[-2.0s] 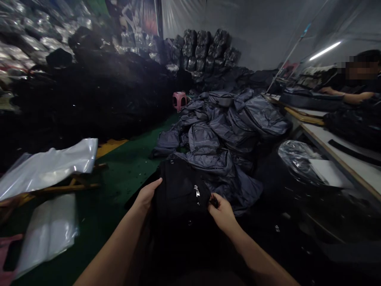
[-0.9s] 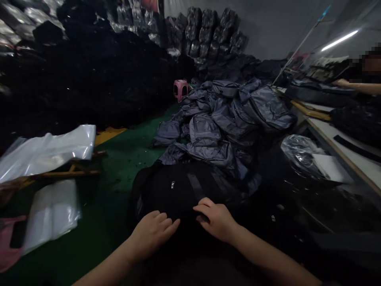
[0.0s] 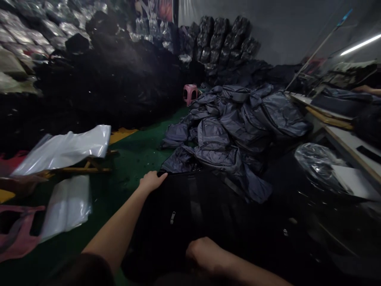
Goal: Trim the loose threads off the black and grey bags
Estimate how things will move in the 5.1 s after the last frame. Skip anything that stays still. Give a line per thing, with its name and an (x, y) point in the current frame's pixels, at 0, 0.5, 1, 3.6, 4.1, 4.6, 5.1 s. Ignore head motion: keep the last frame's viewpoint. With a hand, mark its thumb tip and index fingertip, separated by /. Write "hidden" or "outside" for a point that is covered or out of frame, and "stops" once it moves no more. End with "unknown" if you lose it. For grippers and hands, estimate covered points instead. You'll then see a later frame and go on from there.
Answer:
black backpack: (190, 218) (193, 205) (183, 211) (191, 212) (191, 209) (183, 213) (177, 216)
small thread snips: (216, 207) (221, 190) (208, 178) hidden (243, 204) (206, 213) (201, 201)
left hand: (166, 174)/(157, 176) (164, 168)/(160, 178) (123, 183)/(129, 184) (140, 208)/(135, 218) (145, 208)/(134, 210) (147, 226)/(144, 209) (147, 234)/(140, 213)
right hand: (192, 272)/(192, 268) (208, 194)/(206, 193) (198, 181)/(208, 185) unknown

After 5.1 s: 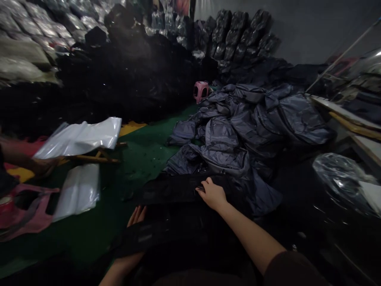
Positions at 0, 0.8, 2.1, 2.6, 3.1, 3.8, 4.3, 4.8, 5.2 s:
black backpack: (182, 218) (172, 221) (175, 220) (175, 221) (178, 221) stops
small thread snips: (208, 206) (203, 190) (153, 208) (152, 209) (153, 210) (149, 211) (150, 214) stops
left hand: (150, 233)/(145, 210) (122, 225)/(109, 212) (137, 206)/(136, 206) (142, 211)/(145, 210) (142, 213)/(144, 213) (142, 210)/(140, 209) (142, 209)/(137, 208) (106, 204)/(108, 199) (115, 206)/(123, 203)
right hand: (198, 189)/(203, 185) (196, 188)/(203, 191) (155, 211)/(154, 206) (157, 212)/(155, 208) (157, 211)/(156, 208) (154, 212)/(154, 213) (152, 214)/(152, 216) (151, 218)/(149, 212) (151, 218)/(150, 212)

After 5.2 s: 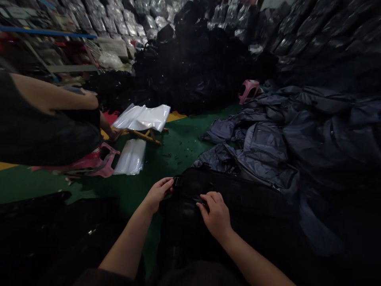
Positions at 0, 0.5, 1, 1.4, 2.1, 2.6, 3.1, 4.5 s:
black backpack: (229, 218) (229, 220) (229, 221) (229, 221) (220, 217) (225, 217) (230, 217) (238, 232)
small thread snips: (201, 201) (201, 202) (181, 215) (178, 214) hidden hidden hidden hidden
left hand: (174, 181)/(176, 180) (171, 209)/(175, 206) (171, 214)/(173, 215) (166, 210)/(168, 210) (172, 213)/(175, 212) (170, 190)/(168, 188) (192, 181)/(184, 175) (192, 185)/(185, 191)
right hand: (201, 203)/(201, 197) (201, 204)/(200, 197) (187, 217)/(184, 217) (183, 214)/(181, 217) (220, 193)/(220, 188) unknown

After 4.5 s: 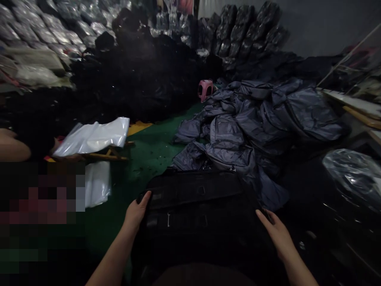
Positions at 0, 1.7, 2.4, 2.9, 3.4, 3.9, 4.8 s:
grey bag: (229, 159) (229, 159) (228, 150) (221, 156) (212, 151) (224, 179) (177, 175)
small thread snips: hidden hidden hidden hidden (248, 152) (324, 182) (224, 167)
right hand: (259, 212)/(261, 211) (234, 203)/(227, 209) (246, 156)/(246, 158) (233, 163)/(233, 165) (239, 148)/(241, 158) (290, 177)/(283, 174) (227, 166)/(228, 172)

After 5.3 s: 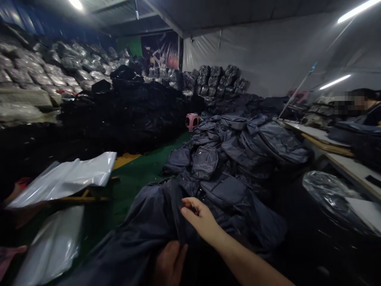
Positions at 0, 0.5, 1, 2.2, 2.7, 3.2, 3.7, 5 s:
grey bag: (152, 234) (180, 262) (194, 255) (205, 235) (205, 235) (202, 239) (201, 243) (199, 239)
small thread snips: (192, 208) (216, 230) (213, 230) (212, 206) (212, 206) (219, 205) (218, 214) (206, 198)
right hand: (183, 210)/(183, 203) (205, 234)/(206, 231) (202, 236)/(204, 233) (211, 208)/(211, 206) (209, 207)/(208, 205) (213, 205)/(213, 206) (210, 219)/(210, 217) (209, 204)/(209, 200)

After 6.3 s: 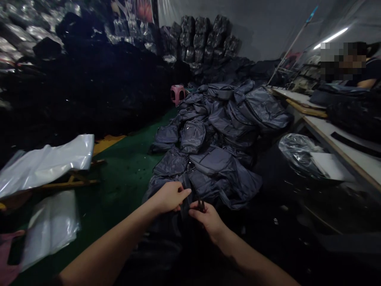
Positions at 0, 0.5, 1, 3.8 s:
grey bag: (170, 230) (168, 234) (164, 221) (174, 205)
small thread snips: (201, 207) (204, 233) (210, 210) (217, 224)
left hand: (190, 189)/(183, 195) (181, 196)/(176, 203) (188, 227)/(186, 238) (177, 208)/(178, 214)
right hand: (190, 211)/(190, 209) (192, 238)/(195, 237) (199, 215)/(202, 213) (220, 225)/(214, 226)

